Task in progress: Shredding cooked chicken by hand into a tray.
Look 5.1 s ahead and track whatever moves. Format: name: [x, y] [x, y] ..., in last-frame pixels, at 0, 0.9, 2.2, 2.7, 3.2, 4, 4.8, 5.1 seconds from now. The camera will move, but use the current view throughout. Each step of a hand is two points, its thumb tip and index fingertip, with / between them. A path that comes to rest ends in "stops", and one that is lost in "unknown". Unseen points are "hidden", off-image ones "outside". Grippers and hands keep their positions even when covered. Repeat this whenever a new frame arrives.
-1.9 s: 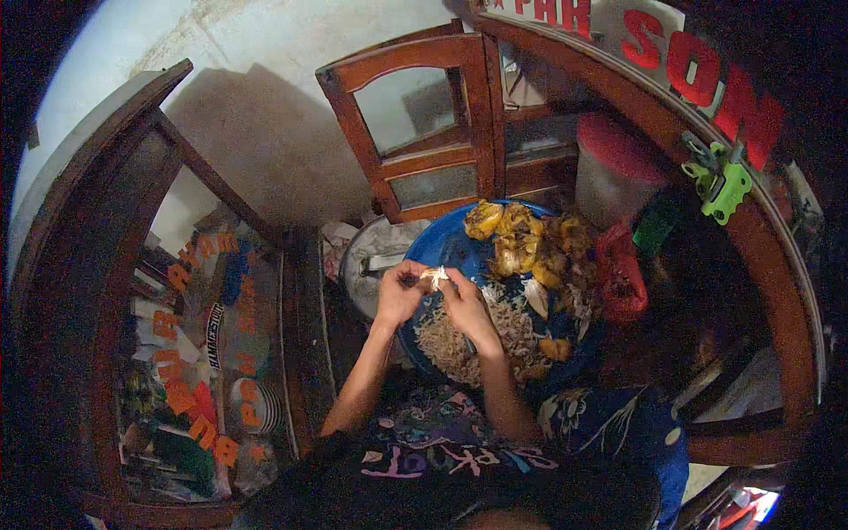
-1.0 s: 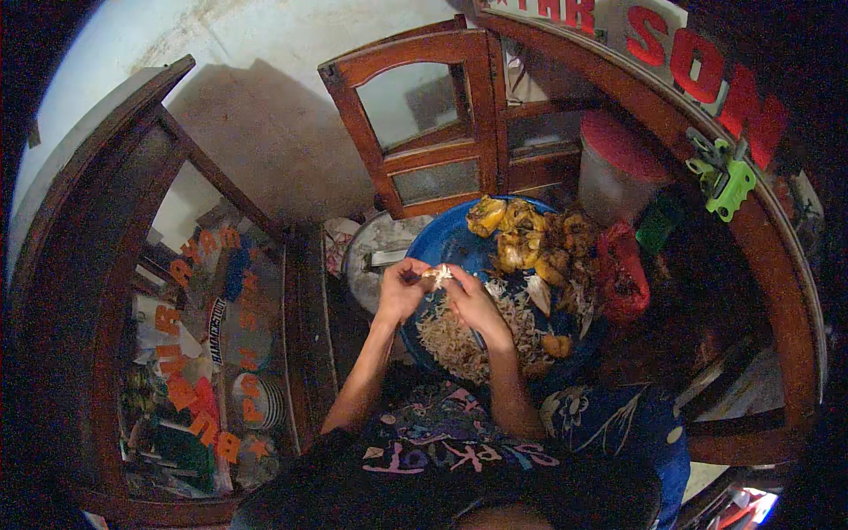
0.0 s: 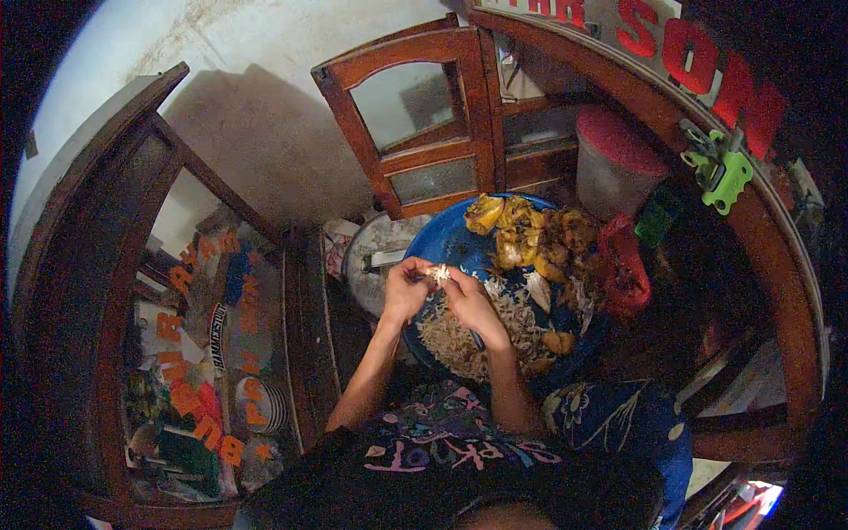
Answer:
piece of white cooked chicken meat: [440, 274] [461, 267] [439, 272] [442, 272] [438, 271] [434, 271] [438, 272] [457, 263]
right hand: [442, 282]/[435, 274] [465, 270]/[465, 258] [445, 279]/[437, 274] [449, 276]/[442, 265] [446, 277]/[439, 265] [443, 280]/[436, 265] [445, 281]/[437, 274] [459, 272]/[462, 262]

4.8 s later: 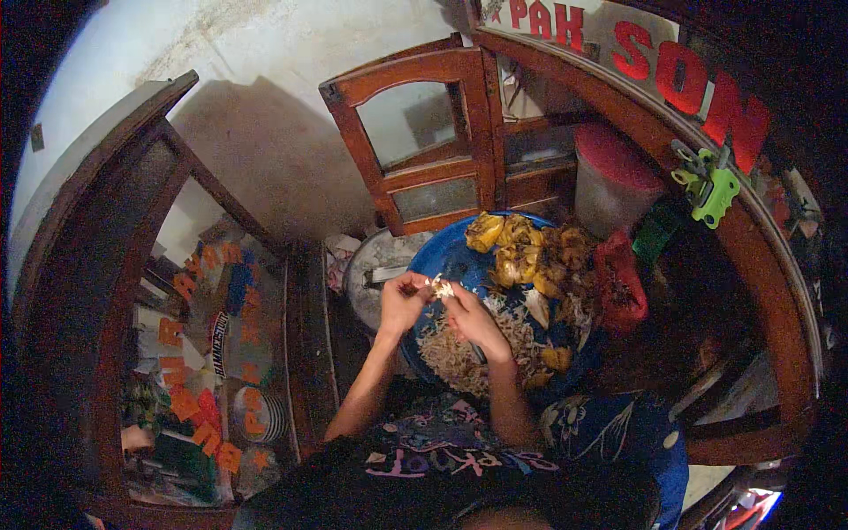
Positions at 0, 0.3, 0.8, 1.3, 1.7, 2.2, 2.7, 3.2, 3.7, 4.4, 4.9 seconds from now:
piece of white cooked chicken meat: [441, 288] [459, 280] [437, 279] [432, 285] [432, 286] [438, 286] [440, 289] [433, 282] stops
right hand: [447, 297]/[440, 290] [462, 288]/[465, 278] [444, 297]/[445, 271] [448, 295]/[443, 277] [447, 293]/[440, 280] [448, 292]/[445, 276] [453, 290]/[451, 273] [443, 290]/[445, 272] [447, 290]/[441, 275] [449, 290]/[444, 273] [456, 288]/[450, 275]

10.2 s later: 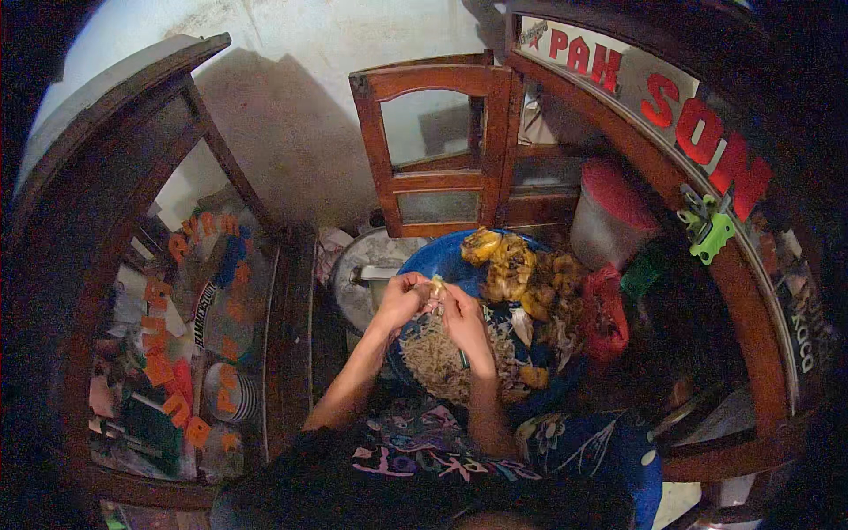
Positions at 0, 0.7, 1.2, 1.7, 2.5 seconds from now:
left hand: [429, 285]/[431, 288] [427, 285]/[431, 281] [433, 288]/[436, 280] [436, 302]/[439, 304] [442, 312]/[443, 303]
right hand: [444, 295]/[441, 284] [444, 294]/[442, 276] [449, 289]/[454, 264] [446, 305]/[465, 281] [567, 276]/[546, 226]

